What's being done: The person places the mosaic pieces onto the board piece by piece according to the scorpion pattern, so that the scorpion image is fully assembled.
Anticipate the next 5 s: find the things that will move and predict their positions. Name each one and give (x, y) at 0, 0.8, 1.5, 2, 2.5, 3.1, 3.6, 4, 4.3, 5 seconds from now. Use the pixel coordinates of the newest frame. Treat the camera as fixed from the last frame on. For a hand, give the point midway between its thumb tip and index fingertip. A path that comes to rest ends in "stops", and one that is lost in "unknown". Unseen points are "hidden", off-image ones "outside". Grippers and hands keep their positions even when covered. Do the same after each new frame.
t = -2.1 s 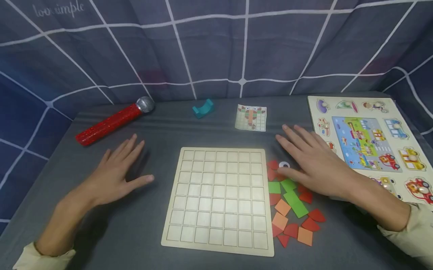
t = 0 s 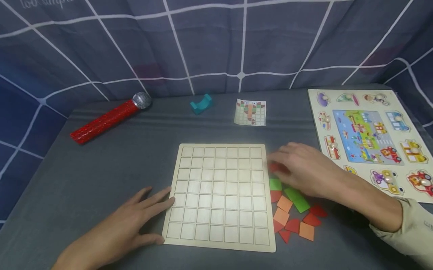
red quarter-circle tile: (273, 167) (223, 159) (186, 164) stops
right hand: (271, 169) (221, 161) (185, 166) (180, 164) (182, 164) (186, 164) (214, 163) (256, 166) (270, 162) (268, 159)

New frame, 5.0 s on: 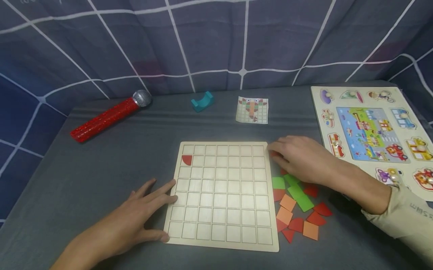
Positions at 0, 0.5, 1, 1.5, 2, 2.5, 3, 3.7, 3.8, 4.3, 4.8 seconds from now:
red quarter-circle tile: (279, 152) (280, 151) (279, 151) (274, 150) (253, 151) (215, 150) (198, 146) (198, 149) stops
right hand: (271, 157) (274, 151) (275, 152) (269, 151) (250, 153) (212, 149) (194, 146) (194, 151) (194, 151) (196, 150) (199, 151)

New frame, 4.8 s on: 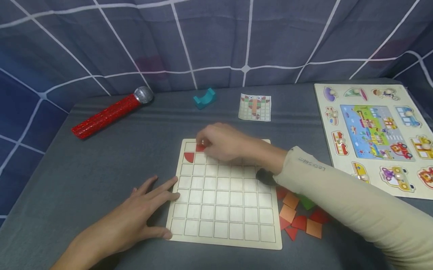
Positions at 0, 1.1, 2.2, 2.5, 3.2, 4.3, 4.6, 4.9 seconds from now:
green square tile: (281, 180) (281, 180) (283, 179) (283, 179) (282, 181) (244, 162) (226, 158) (209, 159)
right hand: (202, 148) (272, 183) (277, 185) (277, 184) (282, 186) (243, 165) (224, 159) (207, 160)

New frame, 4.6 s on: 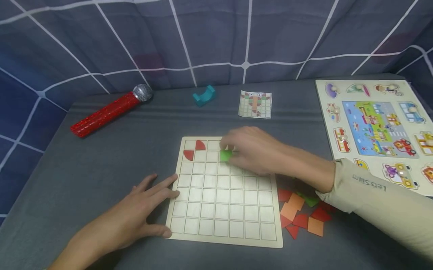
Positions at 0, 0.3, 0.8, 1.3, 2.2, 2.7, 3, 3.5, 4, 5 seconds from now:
green square tile: (226, 156) (208, 157) (199, 155) stops
right hand: (224, 157) (207, 158) (203, 158) (201, 160) (226, 159) (272, 165) (283, 165) (286, 167) stops

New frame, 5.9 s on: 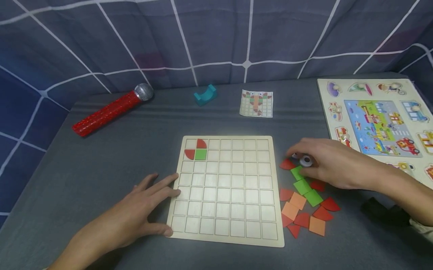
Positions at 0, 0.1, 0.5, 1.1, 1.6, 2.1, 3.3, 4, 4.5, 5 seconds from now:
round white eye tile: (306, 160) (306, 160) (306, 161) (285, 153) (233, 143) (211, 141) stops
right hand: (292, 167) (293, 166) (298, 162) (280, 159) (230, 144) (210, 144) (261, 162) (306, 174) (309, 178) (311, 180)

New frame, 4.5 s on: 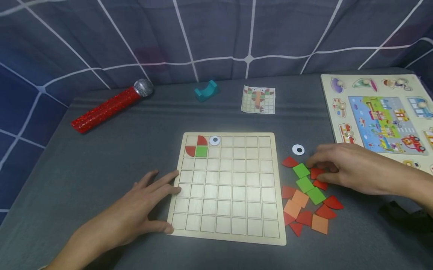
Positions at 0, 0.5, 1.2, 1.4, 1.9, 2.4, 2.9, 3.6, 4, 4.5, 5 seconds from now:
red quarter-circle tile: (317, 173) (315, 173) (314, 174) (314, 172) (291, 167) (256, 160) (225, 152) (214, 152) stops
right hand: (311, 176) (314, 178) (314, 178) (313, 178) (284, 172) (254, 168) (224, 154) (214, 153) stops

